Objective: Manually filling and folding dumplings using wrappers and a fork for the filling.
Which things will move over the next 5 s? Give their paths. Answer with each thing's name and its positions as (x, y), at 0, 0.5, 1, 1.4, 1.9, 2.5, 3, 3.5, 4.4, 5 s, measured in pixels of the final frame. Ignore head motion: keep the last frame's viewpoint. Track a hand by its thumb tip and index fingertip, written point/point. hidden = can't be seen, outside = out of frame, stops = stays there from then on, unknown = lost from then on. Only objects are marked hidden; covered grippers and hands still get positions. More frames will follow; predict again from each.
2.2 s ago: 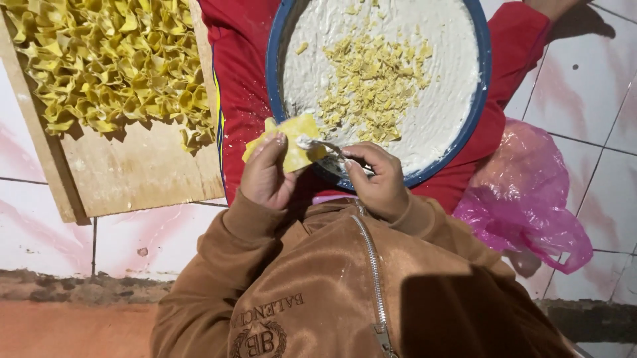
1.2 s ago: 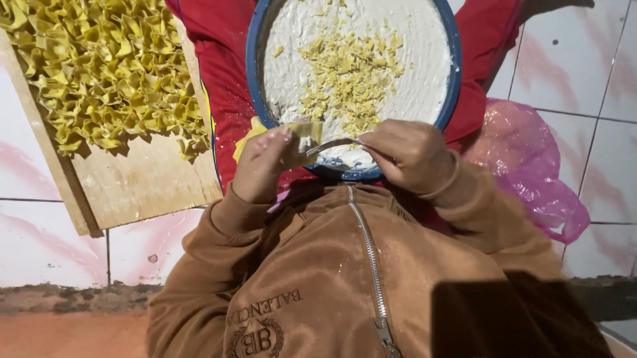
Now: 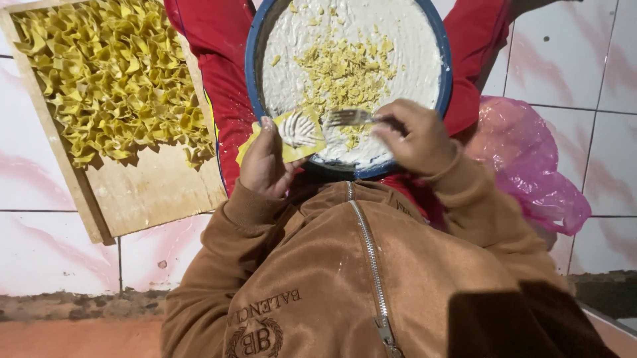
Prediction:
metal fork: (372, 118) (341, 142) (351, 136) (342, 149) (360, 135) (349, 137) (336, 137) (380, 130) (377, 139) (361, 147)
yellow dumpling wrapper: (299, 134) (321, 156) (321, 145) (320, 157) (323, 151) (325, 147) (320, 144) (231, 156) (174, 152) hidden
left hand: (270, 119)/(294, 122) (312, 124)/(327, 156) (305, 134)/(321, 126) (319, 145)/(322, 136) (314, 152)/(319, 144) (320, 151)/(316, 136) (321, 151)/(323, 142) (240, 158)/(224, 144) (179, 151)/(173, 148) (231, 169)/(235, 171)
right hand: (373, 127)/(374, 122) (333, 140)/(328, 137) (343, 134)/(338, 133) (331, 147)/(326, 143) (349, 138)/(349, 134) (328, 154)/(343, 145) (334, 138)/(330, 135) (374, 131)/(374, 137) (366, 138)/(371, 144) (370, 152)/(366, 148)

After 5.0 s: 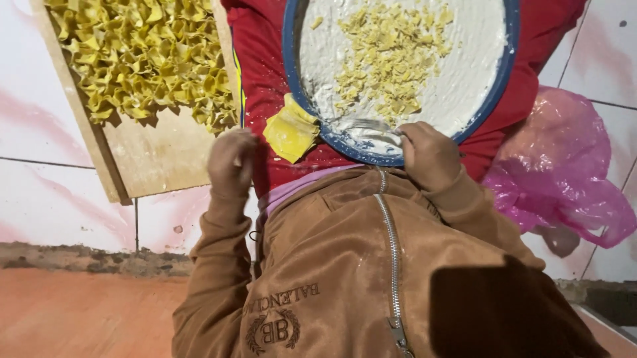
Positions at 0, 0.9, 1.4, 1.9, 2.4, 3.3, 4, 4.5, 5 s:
metal fork: (394, 130) (396, 144) (369, 126) (360, 125) (375, 126) (387, 143) (385, 143) (391, 145) (375, 153)
yellow dumpling wrapper: (291, 133) (278, 131) (315, 117) (310, 112) (334, 153) (325, 123) (342, 143) stops
left hand: (254, 142)/(258, 144) (253, 122)/(261, 126) (299, 115)/(303, 114) (289, 107)/(306, 102) (307, 126)/(312, 145) (300, 107)/(321, 109) (334, 116)/(331, 157) (339, 137)/(350, 123) (345, 133)/(350, 124)
right hand: (404, 136)/(399, 132) (397, 148)/(398, 155) (378, 131)/(374, 126) (377, 134)/(376, 134) (386, 118)/(378, 124) (366, 143)/(364, 127) (351, 154)/(352, 125) (357, 134)/(358, 132) (348, 138)/(347, 132)

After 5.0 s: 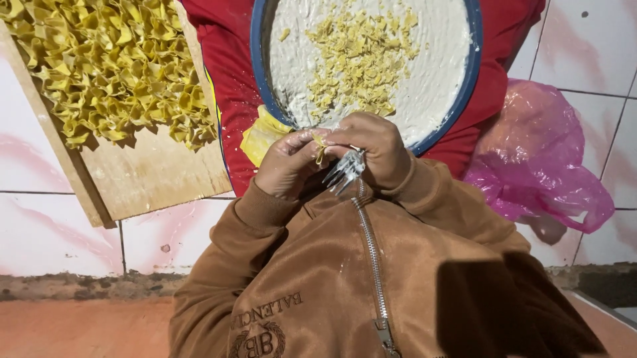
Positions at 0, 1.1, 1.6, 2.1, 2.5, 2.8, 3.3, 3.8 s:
metal fork: (354, 159) (353, 144) (359, 142) (346, 134) (346, 125) (372, 121) (392, 117) (385, 127)
yellow dumpling wrapper: (320, 148) (325, 139) (318, 141) (319, 143) (324, 150) (245, 158) (146, 133) (147, 125)
left hand: (323, 141)/(329, 131) (321, 147)/(321, 129) (312, 143)/(305, 129) (319, 144)/(313, 135) (328, 159)/(327, 143) (255, 150)/(256, 151) (163, 134)/(161, 139) (167, 131)/(159, 124)
right hand: (327, 146)/(325, 140) (334, 138)/(332, 133) (334, 142)/(332, 129) (330, 135)/(329, 132) (337, 140)/(332, 132) (353, 128)/(347, 118) (374, 130)/(373, 123) (386, 135)/(381, 127)

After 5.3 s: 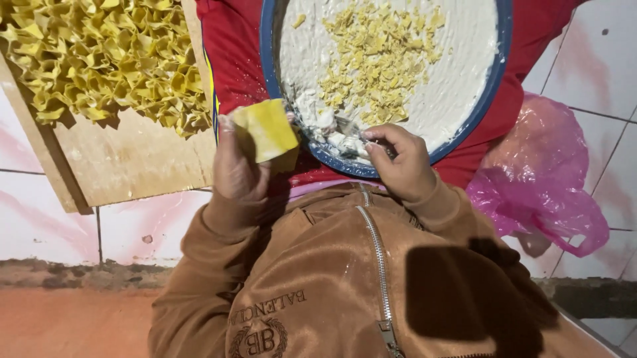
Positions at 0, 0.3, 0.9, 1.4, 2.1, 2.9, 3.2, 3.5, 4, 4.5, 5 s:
metal fork: (360, 134) (338, 139) (351, 140) (362, 151) (370, 148) (357, 157) (374, 132) (361, 131) (372, 128) (356, 126) (360, 131)
yellow dumpling wrapper: (267, 130) (306, 132) (315, 156) (312, 136) (318, 144) (321, 146) (321, 143) (322, 148) (329, 153) (332, 140) (316, 140)
left hand: (228, 120)/(253, 110) (283, 114)/(304, 106) (296, 128)/(308, 148) (291, 107)/(311, 107) (305, 116)/(329, 107) (332, 140)/(329, 129) (310, 140)/(315, 131) (313, 144)/(319, 134) (322, 150)/(322, 139) (321, 148)/(320, 130) (310, 143)/(305, 124)
right hand: (368, 145)/(363, 137) (350, 141)/(344, 138) (363, 137)/(351, 140) (340, 156)/(338, 136) (340, 144)/(342, 135) (331, 142)/(329, 141) (346, 136)/(346, 131) (341, 141)/(344, 145) (344, 137)/(347, 141) (327, 148)/(342, 133) (339, 141)/(339, 131)

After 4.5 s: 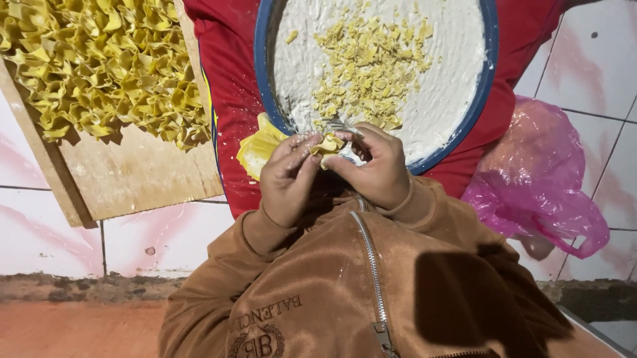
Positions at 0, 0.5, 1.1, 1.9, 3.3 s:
metal fork: (350, 133) (354, 138) (343, 144) (389, 114) (380, 128)
yellow dumpling wrapper: (327, 147) (311, 148) (316, 156) (207, 152) (107, 116)
left hand: (318, 155)/(316, 138) (307, 151)/(301, 133) (314, 154)/(307, 145) (222, 148)/(222, 152) (130, 129)/(124, 123)
right hand: (323, 156)/(337, 140) (334, 149)/(334, 138) (324, 149)/(328, 142) (364, 131)/(366, 122) (369, 140)/(366, 127)

